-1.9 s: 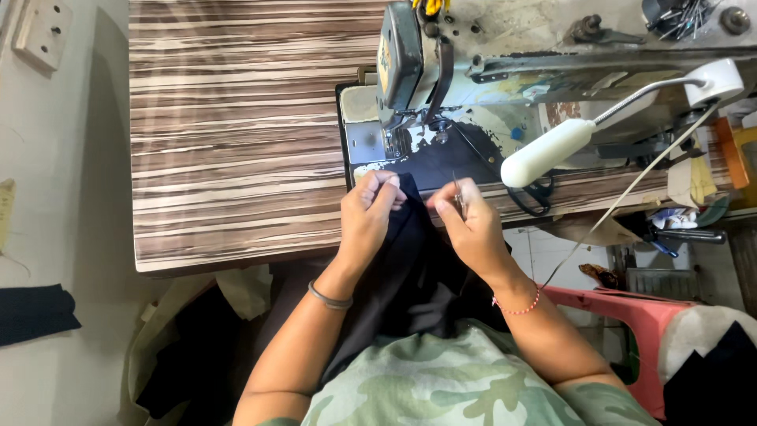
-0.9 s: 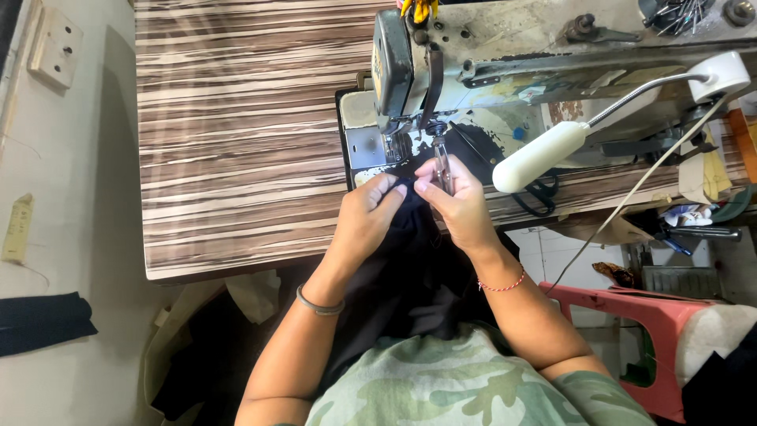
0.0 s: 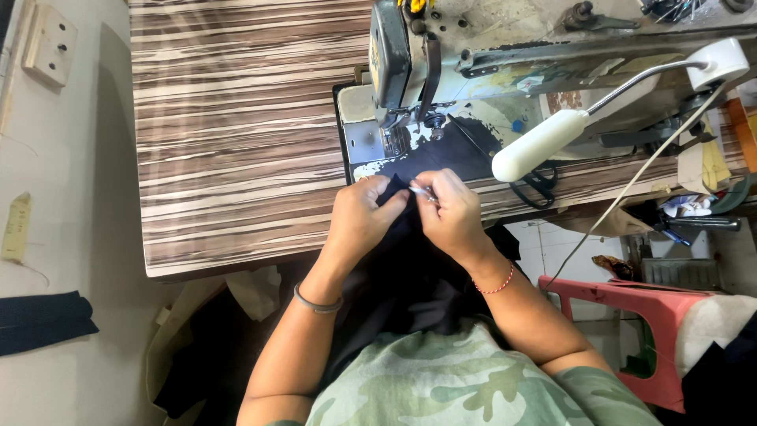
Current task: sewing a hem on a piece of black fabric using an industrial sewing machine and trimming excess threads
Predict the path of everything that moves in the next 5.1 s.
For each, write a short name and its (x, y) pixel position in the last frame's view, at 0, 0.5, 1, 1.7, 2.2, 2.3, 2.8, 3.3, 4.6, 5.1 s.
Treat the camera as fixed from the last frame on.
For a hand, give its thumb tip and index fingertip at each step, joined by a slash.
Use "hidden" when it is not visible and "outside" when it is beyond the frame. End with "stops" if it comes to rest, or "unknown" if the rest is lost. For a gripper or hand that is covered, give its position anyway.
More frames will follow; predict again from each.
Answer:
small metal thread snips: (426, 194) (442, 178) (429, 200) stops
right hand: (416, 181)/(414, 187) (449, 167)/(425, 182) (432, 197)/(424, 211) (430, 198)/(423, 209) stops

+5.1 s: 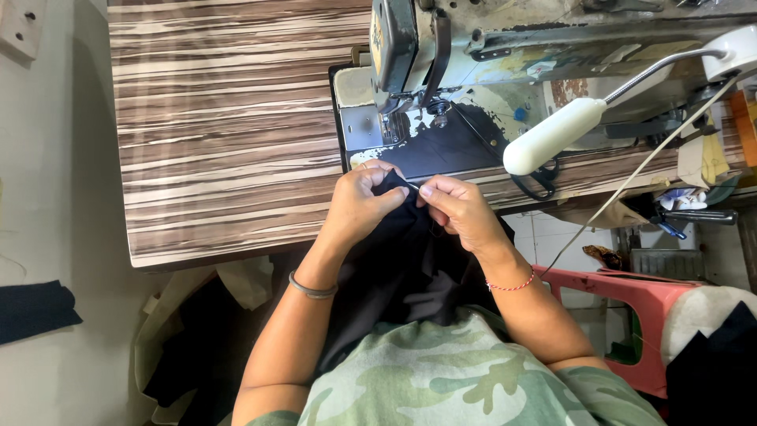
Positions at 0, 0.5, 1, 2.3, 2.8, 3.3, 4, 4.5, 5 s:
small metal thread snips: (423, 192) (424, 191) (454, 187) (427, 199) (421, 195) (419, 194) (418, 193) (425, 204) (419, 194)
right hand: (423, 188)/(419, 200) (424, 189)/(420, 201) (427, 193)/(429, 179) (426, 187)/(420, 209) stops

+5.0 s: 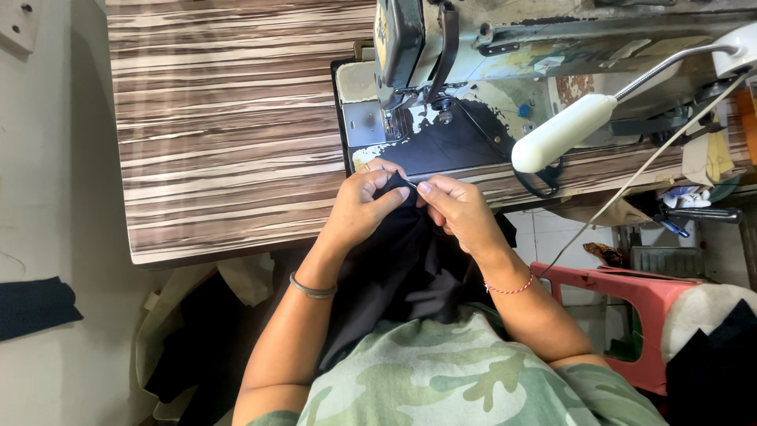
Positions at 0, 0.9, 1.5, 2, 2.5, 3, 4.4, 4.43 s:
small metal thread snips: (422, 191) (430, 200) (417, 180) (419, 160) (425, 175) stops
left hand: (405, 190)/(397, 198) (403, 190)/(396, 199) (402, 176)/(397, 183) (401, 168)/(397, 172) (400, 166)/(394, 177) stops
right hand: (421, 183)/(417, 202) (427, 179)/(418, 200) (419, 172)/(410, 176) (411, 158)/(409, 159) (427, 165)/(418, 189) (421, 168)/(417, 189) (419, 162)/(418, 186) (418, 162)/(418, 186)

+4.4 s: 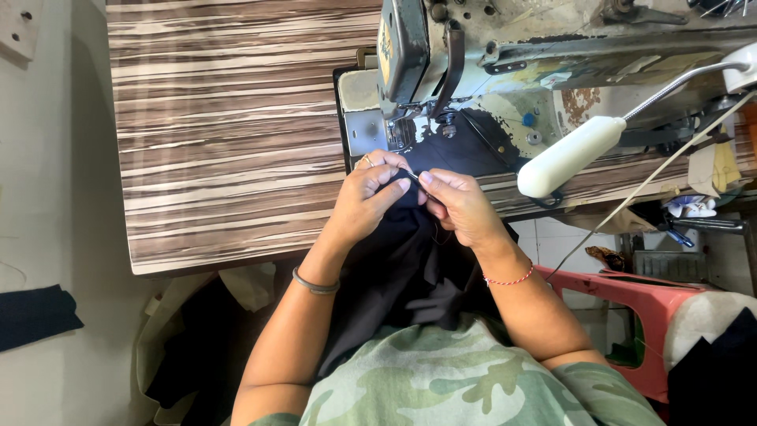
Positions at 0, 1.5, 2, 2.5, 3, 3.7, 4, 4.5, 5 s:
small metal thread snips: (423, 183) (433, 171) (422, 183) stops
right hand: (422, 173)/(421, 197) (438, 169)/(425, 189) (424, 174)/(420, 199) (419, 174)/(417, 195) stops

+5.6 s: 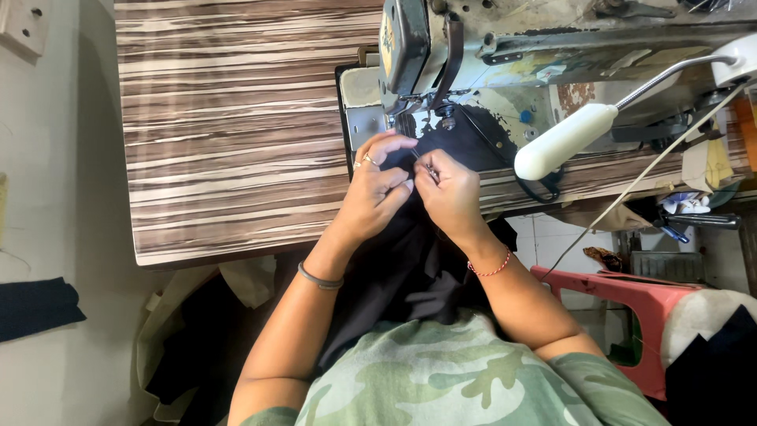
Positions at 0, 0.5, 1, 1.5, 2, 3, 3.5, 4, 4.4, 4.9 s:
black fabric garment: (402, 270) (395, 262) (375, 257) (349, 259) (370, 256) (373, 262) (380, 268) (382, 268) (377, 267) (370, 266)
small metal thread snips: (428, 169) (449, 183) (471, 144) stops
left hand: (412, 181)/(407, 187) (376, 157)/(380, 169) (404, 133)/(399, 143) (381, 123)/(378, 129) (364, 138)/(371, 144) (352, 114)/(350, 121) (399, 184)/(394, 175) (405, 188)/(394, 170) (400, 179)/(394, 160) (380, 140)/(368, 128)
right hand: (420, 166)/(416, 169) (426, 196)/(424, 183) (411, 171)/(410, 164) (414, 170)/(410, 161) (394, 176)/(400, 173) (408, 182)/(403, 171) (406, 175)/(412, 177) (402, 181)/(405, 176) (403, 195)/(397, 185) (407, 191)/(395, 174)

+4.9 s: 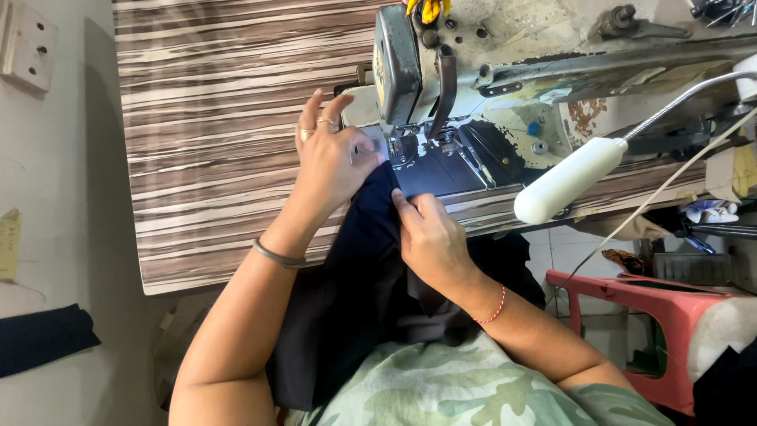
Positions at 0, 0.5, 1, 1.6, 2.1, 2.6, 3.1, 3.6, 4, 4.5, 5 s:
black fabric garment: (373, 290) (373, 289) (376, 292) (374, 287) (381, 290) (376, 284) (382, 284) stops
left hand: (380, 160)/(367, 148) (378, 146)/(365, 142) (391, 192)/(387, 180) (382, 164)/(372, 158) (391, 180)/(384, 176) (306, 112)/(298, 101) (399, 180)/(391, 158) (391, 178)/(388, 148) (394, 186)/(399, 156) (393, 183)/(396, 151) (395, 183)/(398, 177)
right hand: (408, 213)/(395, 195) (408, 210)/(397, 197) (406, 213)/(397, 198) (406, 210)/(396, 198) (403, 213)/(397, 199) (408, 208)/(397, 191) (414, 195)/(413, 178) (409, 175)/(407, 176) (410, 175)/(407, 180) (435, 175)/(435, 174) (407, 185)/(410, 181)

